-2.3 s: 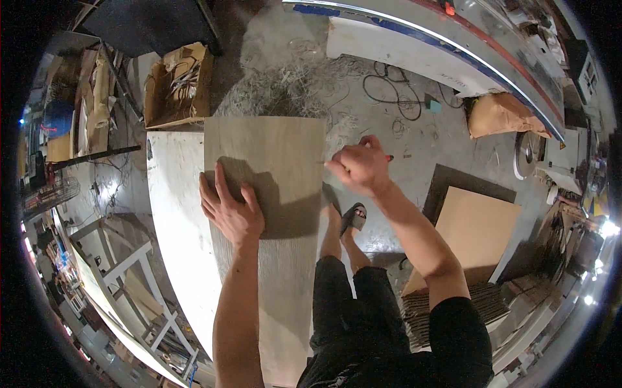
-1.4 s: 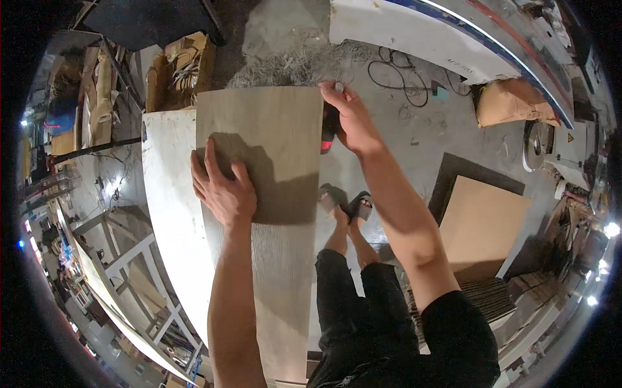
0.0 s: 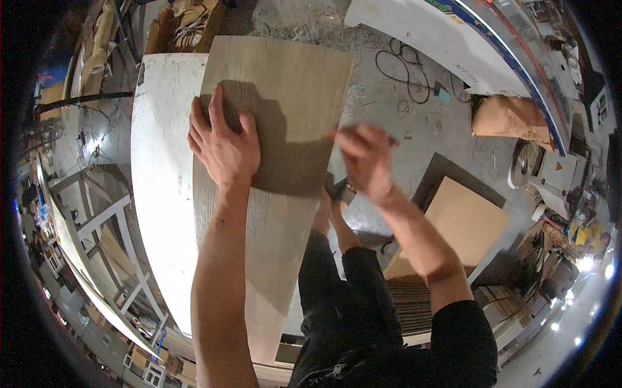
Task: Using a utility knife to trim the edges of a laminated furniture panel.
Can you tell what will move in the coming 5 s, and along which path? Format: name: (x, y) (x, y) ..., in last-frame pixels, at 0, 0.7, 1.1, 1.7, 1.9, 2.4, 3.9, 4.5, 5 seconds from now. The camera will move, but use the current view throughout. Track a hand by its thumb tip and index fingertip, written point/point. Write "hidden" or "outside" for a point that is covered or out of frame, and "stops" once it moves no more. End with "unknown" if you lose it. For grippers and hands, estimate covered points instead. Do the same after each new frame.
red and black utility knife: (393, 143) (357, 230) (340, 266) (323, 308) (318, 318) (310, 336) (294, 361) (284, 363) (267, 361)
left hand: (239, 112)/(218, 85) (244, 107)/(217, 83) (247, 100)/(218, 79) (253, 315)/(245, 303) (254, 328)/(249, 317) (249, 324)/(243, 315) (258, 338)/(261, 340) (260, 338)/(263, 338) (263, 340)/(265, 338)
right hand: (342, 144)/(335, 136) (350, 126)/(341, 114) (304, 274)/(293, 271) (313, 254)/(305, 251) (313, 251)/(306, 245) (286, 335)/(279, 335) (273, 359)/(270, 358) (271, 355)/(273, 356) (225, 349)/(229, 350)

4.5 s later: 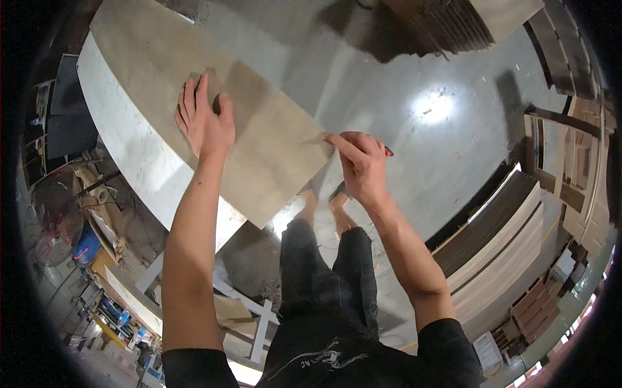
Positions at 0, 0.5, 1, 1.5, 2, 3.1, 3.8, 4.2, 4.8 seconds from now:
red and black utility knife: (388, 151) (360, 188) (334, 220) (317, 223) (303, 224) (378, 278) (470, 125) (441, 36) outside
long wood-grain laminated panel: (185, 82) (185, 82) (185, 82) (189, 70) (185, 63) (181, 60) (159, 60) (158, 87) (168, 72)
left hand: (222, 95)/(204, 74) (228, 91)/(208, 71) (231, 89)/(210, 69) (229, 86)/(210, 67) (225, 82)/(206, 63) (278, 198)/(270, 172) (326, 137)/(319, 130) (319, 142)/(310, 137) outside
right hand: (342, 157)/(329, 140) (277, 244)/(269, 229) (299, 209)/(291, 200) (323, 193)/(323, 178) (263, 241)/(246, 230) (409, 245)/(399, 248) (466, 142)/(447, 127) (443, 44)/(429, 41) outside

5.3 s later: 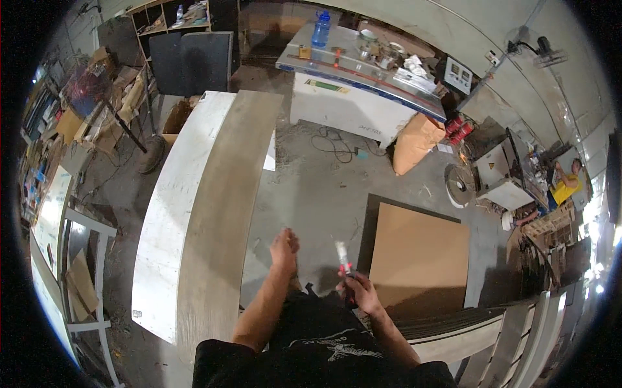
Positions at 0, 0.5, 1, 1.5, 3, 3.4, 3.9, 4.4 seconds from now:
red and black utility knife: (346, 270) (327, 203) (276, 155) (271, 157) (153, 292) (171, 384) outside outside
long wood-grain laminated panel: (224, 209) (224, 209) (224, 234) (221, 227) (267, 381) outside outside outside
left hand: (287, 232)/(292, 233) (241, 269)/(253, 268) (246, 266)/(257, 261) (234, 299)/(236, 289) outside outside outside outside
right hand: (346, 278)/(337, 277) (328, 194)/(321, 204) (267, 149)/(275, 155) (270, 163)/(266, 149) (147, 304)/(151, 305) outside outside outside

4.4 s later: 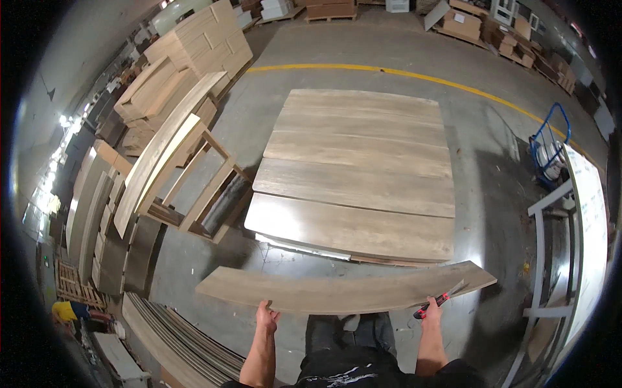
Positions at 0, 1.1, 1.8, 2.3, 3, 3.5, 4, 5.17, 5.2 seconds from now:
red and black utility knife: (438, 301) (410, 269) (397, 264) (383, 284) (351, 293) (305, 332) outside (213, 365) (212, 362)
long wood-grain laminated panel: (350, 295) (327, 231) (331, 227) (324, 227) stops
long wood-grain laminated panel: (155, 349) (155, 349) (155, 349) (155, 349) (155, 349) (155, 349) (155, 349) (155, 349) (179, 364)
left hand: (266, 299)/(270, 299) (288, 238)/(290, 248) (296, 240)/(299, 246) (311, 265)/(310, 271) (341, 286)/(352, 288) (297, 328)/(304, 324) outside/(262, 386) outside outside
right hand: (428, 297)/(429, 297) (407, 263)/(406, 266) (395, 258)/(394, 262) (375, 287)/(378, 290) (349, 295)/(352, 300) (311, 337)/(317, 335) outside (218, 371)/(221, 368) (216, 368)/(219, 365)

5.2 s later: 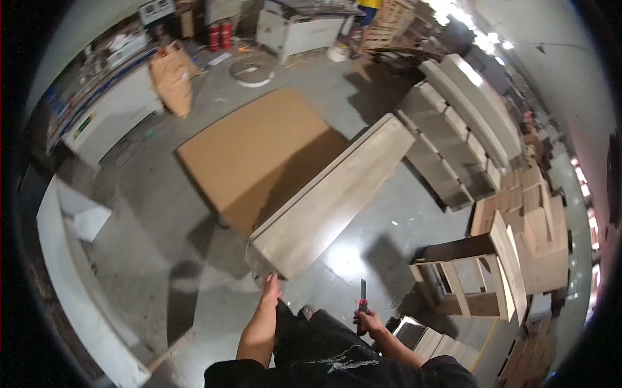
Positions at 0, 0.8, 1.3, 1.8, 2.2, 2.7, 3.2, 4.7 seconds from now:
red and black utility knife: (363, 307) (388, 226) (370, 215) (332, 225) (228, 257) (146, 293) (112, 285) (173, 356)
long wood-grain laminated panel: (335, 197) (346, 196) (321, 224) (267, 265) (198, 324) (144, 338) (104, 310) (88, 308)
left hand: (276, 274)/(276, 275) (237, 283)/(236, 287) (215, 318)/(227, 326) (188, 380)/(201, 382) outside outside outside outside/(153, 384)
right hand: (355, 311)/(355, 311) (382, 224)/(380, 229) (371, 206)/(370, 210) (327, 217)/(325, 222) (214, 250)/(212, 255) (134, 291)/(141, 292) (103, 285)/(110, 282) (167, 357)/(171, 355)

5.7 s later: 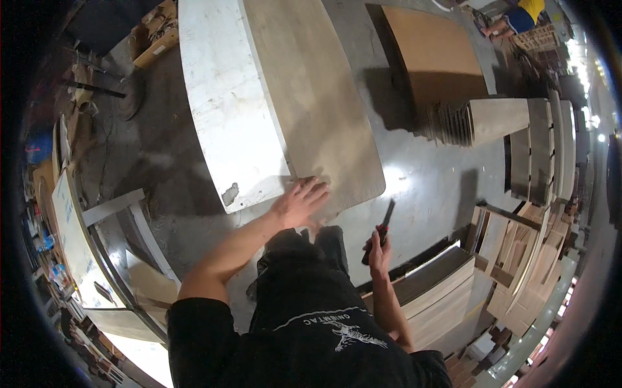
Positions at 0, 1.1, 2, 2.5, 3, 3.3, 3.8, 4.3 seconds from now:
red and black utility knife: (380, 233) (322, 237) stops
long wood-grain laminated panel: (316, 92) (326, 131) stops
left hand: (317, 226)/(328, 193) (306, 131)/(310, 112) stops
right hand: (374, 231)/(375, 228) (323, 241)/(324, 233) (326, 241)/(331, 233) (326, 246)/(331, 235) (325, 243)/(328, 235) stops

